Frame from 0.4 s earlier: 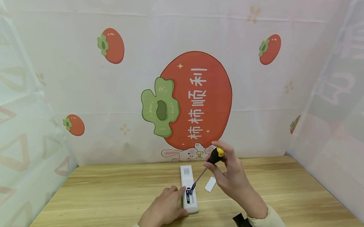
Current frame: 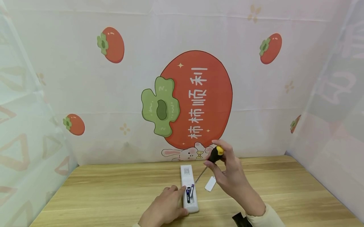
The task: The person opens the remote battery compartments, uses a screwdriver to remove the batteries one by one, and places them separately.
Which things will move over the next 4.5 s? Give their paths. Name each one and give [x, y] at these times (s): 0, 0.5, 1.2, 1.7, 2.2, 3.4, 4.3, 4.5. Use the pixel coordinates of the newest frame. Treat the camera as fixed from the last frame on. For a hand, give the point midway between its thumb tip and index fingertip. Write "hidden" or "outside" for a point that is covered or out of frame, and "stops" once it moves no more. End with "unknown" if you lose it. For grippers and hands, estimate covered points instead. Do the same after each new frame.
black and yellow screwdriver: [207, 166] [204, 172] [196, 176] [200, 172] [202, 169] [198, 172] stops
blue and black battery: [192, 191] [190, 191] [190, 185] [192, 182] [203, 183] hidden hidden hidden
right hand: [206, 153] [200, 160] [190, 169] [196, 162] [198, 160] [194, 163] stops

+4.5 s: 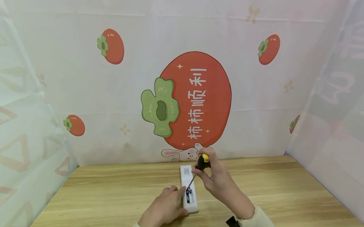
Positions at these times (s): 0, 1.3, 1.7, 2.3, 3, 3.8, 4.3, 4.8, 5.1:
black and yellow screwdriver: [197, 172] [191, 161] [192, 159] [193, 160] [192, 169] [195, 162] stops
right hand: [192, 163] [185, 145] [186, 143] [187, 143] [185, 157] [190, 148] [191, 145] [190, 147] [188, 147]

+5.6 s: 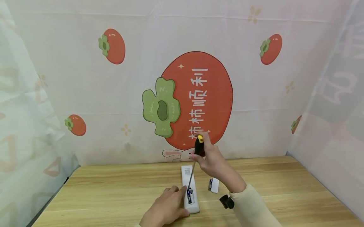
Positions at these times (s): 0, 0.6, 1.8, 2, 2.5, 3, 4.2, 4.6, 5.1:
black and yellow screwdriver: [195, 161] [193, 162] [194, 165] [195, 165] [203, 164] [221, 170] [231, 183] [231, 188] [231, 191]
blue and black battery: [189, 197] [217, 188] [271, 180] stops
right hand: [189, 147] [187, 147] [187, 150] [188, 150] [199, 147] [219, 148] [235, 163] [237, 171] [237, 174]

